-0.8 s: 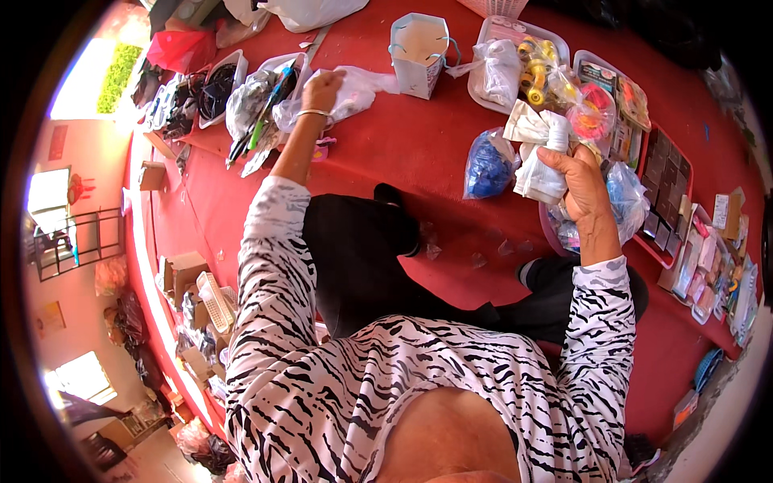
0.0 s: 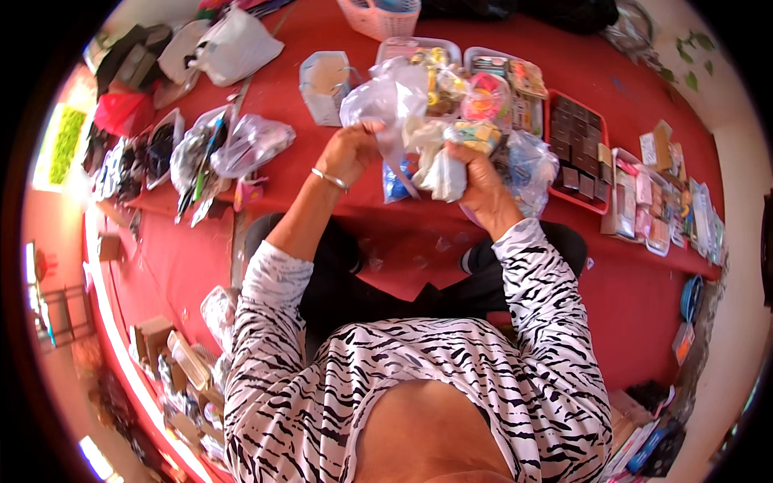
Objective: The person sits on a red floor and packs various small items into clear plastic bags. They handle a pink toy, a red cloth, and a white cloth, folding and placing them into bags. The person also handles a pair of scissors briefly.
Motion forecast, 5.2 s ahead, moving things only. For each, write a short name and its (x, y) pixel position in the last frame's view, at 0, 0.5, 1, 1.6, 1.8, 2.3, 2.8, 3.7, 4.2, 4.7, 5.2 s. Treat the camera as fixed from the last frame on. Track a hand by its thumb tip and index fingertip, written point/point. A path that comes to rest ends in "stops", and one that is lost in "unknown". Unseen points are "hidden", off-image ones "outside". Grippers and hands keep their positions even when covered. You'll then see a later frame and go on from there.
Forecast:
white cloth bundle: (437, 159) (446, 139) (440, 171) (476, 110) (458, 122) (514, 114) (488, 141) (482, 135) stops
translucent plastic bag: (386, 106) (409, 141) (389, 174) (420, 120) (412, 136) (391, 118) (383, 116) (404, 128) (397, 134) (426, 174) (401, 182)
left hand: (376, 137)/(383, 131) (403, 154)/(407, 145) (359, 143)/(364, 133) (368, 115)/(377, 126) (383, 126)/(393, 133) (345, 100)/(349, 103) (350, 100)/(364, 98) (361, 114)/(374, 113) (378, 127)/(397, 125) (395, 134)/(374, 98) (396, 148)/(396, 154)
right hand: (452, 138)/(429, 138) (450, 133)/(441, 128) (440, 138)/(428, 121) (495, 99)/(480, 89) (478, 111)/(456, 101) (516, 98)/(512, 105) (491, 119)/(508, 115) (482, 103)/(485, 96) (428, 123)/(426, 114) (429, 122)/(421, 139) (489, 100)/(492, 99)

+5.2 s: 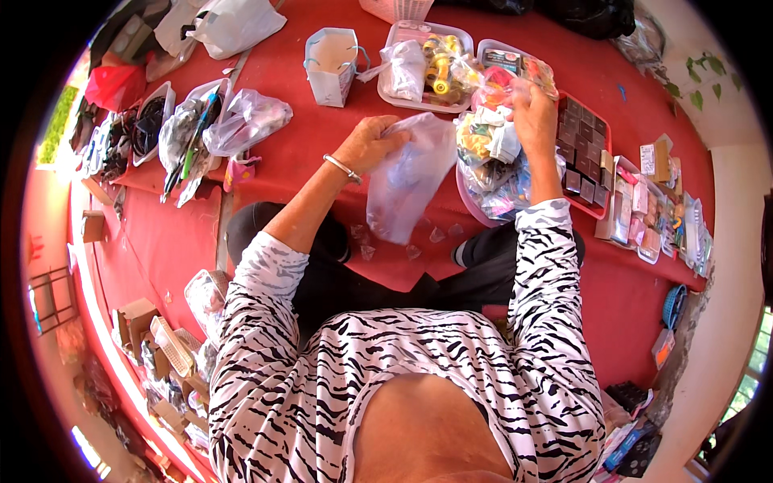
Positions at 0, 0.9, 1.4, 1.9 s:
translucent plastic bag: (408, 171) (403, 137) (450, 100) (428, 161)
left hand: (406, 136)/(405, 142) (343, 103)/(339, 94) (311, 191)/(309, 160) (236, 340)/(244, 344)
right hand: (505, 95)/(507, 95) (454, 108)/(458, 116) (495, 111)/(495, 108) (505, 112)/(496, 121)

